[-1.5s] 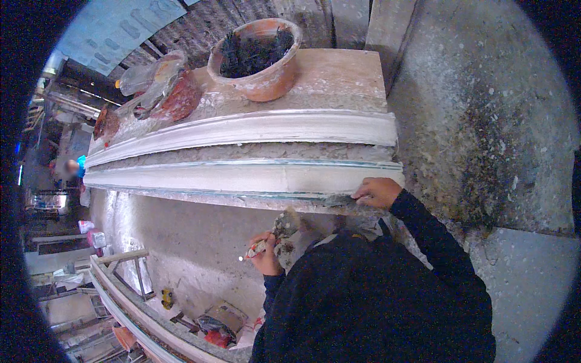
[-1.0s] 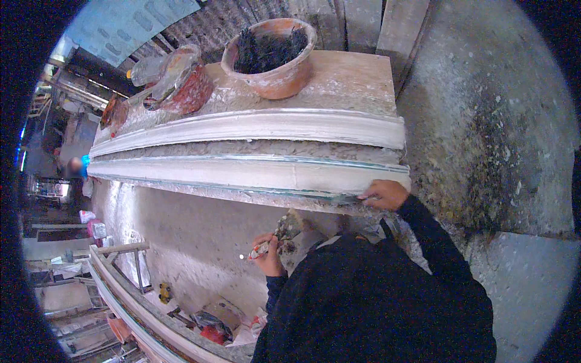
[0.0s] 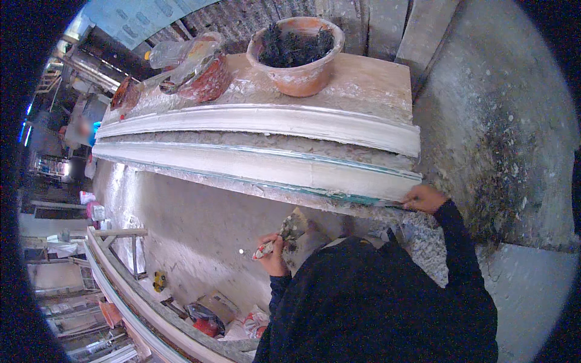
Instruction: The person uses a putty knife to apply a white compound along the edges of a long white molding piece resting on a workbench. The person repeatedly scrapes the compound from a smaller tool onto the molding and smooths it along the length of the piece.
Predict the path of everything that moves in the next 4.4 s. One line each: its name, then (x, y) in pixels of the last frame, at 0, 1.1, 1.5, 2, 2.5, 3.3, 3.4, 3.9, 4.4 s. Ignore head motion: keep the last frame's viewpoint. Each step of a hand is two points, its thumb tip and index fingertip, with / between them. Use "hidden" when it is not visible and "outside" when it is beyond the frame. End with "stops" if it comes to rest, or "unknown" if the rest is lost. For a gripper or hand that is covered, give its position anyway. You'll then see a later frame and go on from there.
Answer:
metal putty knife: (394, 204) (312, 189) (412, 157) (431, 190) (413, 182) (387, 202) (367, 207) (439, 218) (443, 215)
plaster-crusted paintbrush: (284, 233) (277, 233) (373, 197) (335, 196) (379, 196) (317, 180) (323, 180) (313, 199) (419, 214)
left hand: (279, 238)/(273, 238) (273, 239)/(268, 239) (375, 202)/(369, 195) (332, 207)/(333, 207) (379, 200)/(376, 197) (317, 184)/(315, 182) (322, 185)/(319, 183) (310, 202)/(306, 203) (416, 220)/(419, 214)
right hand: (406, 208)/(404, 202) (322, 197)/(322, 190) (415, 173)/(413, 167) (433, 203)/(435, 194) (417, 194)/(419, 185) (398, 208)/(397, 200) (377, 214)/(376, 206) (440, 219)/(445, 219) (443, 221)/(443, 213)

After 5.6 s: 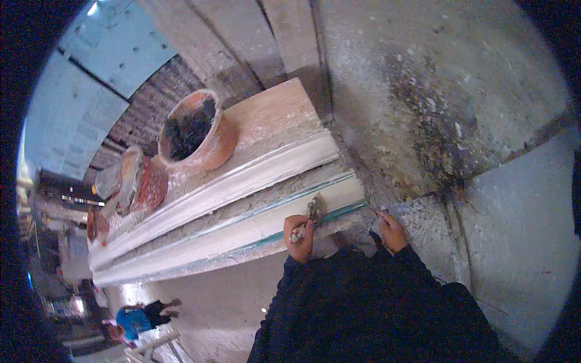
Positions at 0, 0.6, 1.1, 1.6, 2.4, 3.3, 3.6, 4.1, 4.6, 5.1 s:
metal putty knife: (376, 211) (369, 229) (371, 204) (375, 218) (373, 214) (373, 208) (365, 192) (367, 195) (367, 184) (377, 184)
plaster-crusted paintbrush: (308, 220) (300, 211) (302, 209) (303, 209) (304, 211) (303, 215) (305, 210) (304, 213) (305, 212) (329, 187)
left hand: (307, 222)/(304, 221) (299, 209)/(297, 209) (300, 208)/(299, 209) (301, 206)/(299, 209) (304, 209)/(302, 212) (302, 213)/(301, 216) (304, 209)/(303, 212) (304, 210)/(303, 213) (306, 210)/(303, 212) (331, 186)/(329, 187)
right hand: (378, 220)/(377, 213) (378, 230)/(377, 220) (375, 212)/(372, 205) (381, 226)/(376, 220) (381, 224)/(377, 218) (375, 213)/(372, 208) (373, 202)/(370, 197) (376, 202)/(372, 198) (373, 188)/(376, 185) (382, 192)/(384, 183)

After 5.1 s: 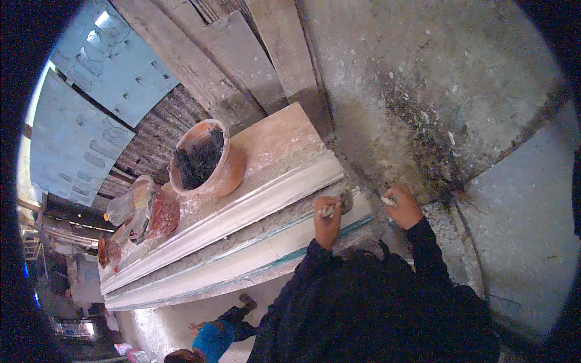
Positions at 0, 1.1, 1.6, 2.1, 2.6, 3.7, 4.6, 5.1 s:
metal putty knife: (381, 197) (379, 190) (377, 178) (380, 193) (367, 193) (368, 185) (384, 190) (379, 191)
plaster-crusted paintbrush: (337, 205) (342, 188) (342, 189) (342, 189) (343, 187) (342, 187) stops
left hand: (338, 204)/(337, 205) (348, 183)/(344, 183) (345, 186)/(342, 185) (345, 185)/(341, 184) (346, 184)/(341, 183) (344, 183)/(340, 181) (343, 183)/(338, 182) (340, 183)/(337, 185)
right hand: (387, 204)/(388, 195) (374, 180)/(381, 177) (372, 177)/(379, 174) (373, 185)/(380, 179) (369, 192)/(374, 187) (368, 180)/(375, 176) (374, 183)/(381, 180) (379, 185)/(387, 180)

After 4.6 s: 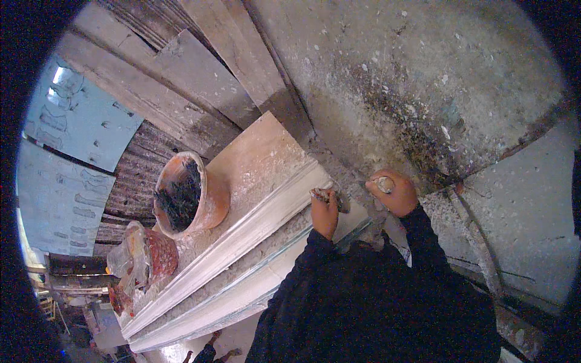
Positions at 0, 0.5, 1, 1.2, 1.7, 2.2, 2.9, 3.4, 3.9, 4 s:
metal putty knife: (377, 194) (372, 197) (384, 224) (382, 233) (381, 236) (386, 235) (376, 220) (373, 218) (389, 227) (386, 228)
plaster-crusted paintbrush: (330, 198) (328, 198) (327, 219) (329, 219) (326, 218) (322, 220) (324, 217) (325, 216) (306, 239) (303, 244)
left hand: (332, 193)/(327, 192) (330, 193)/(326, 194) (326, 216)/(324, 215) (326, 215)/(325, 214) (323, 212)/(323, 213) (319, 215)/(318, 214) (319, 213)/(321, 214) (323, 212)/(323, 213) (302, 235)/(302, 235) (298, 241)/(297, 241)
right hand: (365, 190)/(372, 184) (371, 191)/(378, 184) (388, 239)/(392, 225) (386, 252)/(389, 235) (383, 243)/(387, 231) (391, 241)/(393, 232) (381, 229)/(382, 221) (377, 225)/(379, 217) (400, 235)/(401, 227) (399, 235)/(399, 227)

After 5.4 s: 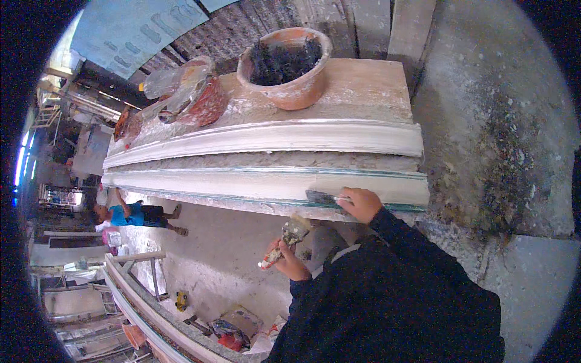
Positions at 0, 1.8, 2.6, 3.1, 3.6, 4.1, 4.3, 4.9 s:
metal putty knife: (327, 198) (430, 188) (460, 218) (462, 216) (444, 204) stops
plaster-crusted paintbrush: (285, 240) (265, 208) (358, 204) (372, 208) (369, 199) (381, 200) (398, 200) (317, 201)
left hand: (281, 242)/(276, 242) (268, 209)/(265, 207) (363, 202)/(359, 202) (368, 217)/(373, 207) (365, 201)/(357, 197) (380, 203)/(371, 198) (398, 201)/(391, 198) (315, 202)/(311, 201)
right hand: (338, 203)/(343, 198) (439, 205)/(440, 200) (465, 228)/(469, 218) (463, 229)/(468, 219) (451, 221)/(456, 210) stops

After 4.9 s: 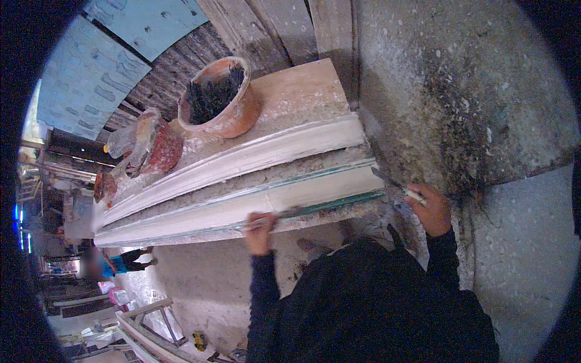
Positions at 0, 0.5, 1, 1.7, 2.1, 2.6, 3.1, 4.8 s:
metal putty knife: (397, 185) (376, 185) (363, 182) (279, 213) (218, 225) (281, 214) (219, 226) (301, 220)
plaster-crusted paintbrush: (274, 217) (310, 209) (208, 237) (215, 253) (195, 263) (200, 255) (203, 266) (225, 262)
left hand: (272, 218)/(268, 218) (303, 210)/(298, 205) (203, 233)/(202, 233) (208, 256)/(206, 258) (189, 266)/(189, 267) (195, 257)/(195, 257) (196, 270)/(200, 270) (218, 265)/(219, 266)
right hand: (408, 200)/(412, 187) (390, 197)/(392, 185) (379, 194)/(381, 182) (290, 216)/(292, 209) (229, 226)/(231, 219) (295, 220)/(286, 209) (232, 231)/(223, 222) (322, 218)/(304, 214)

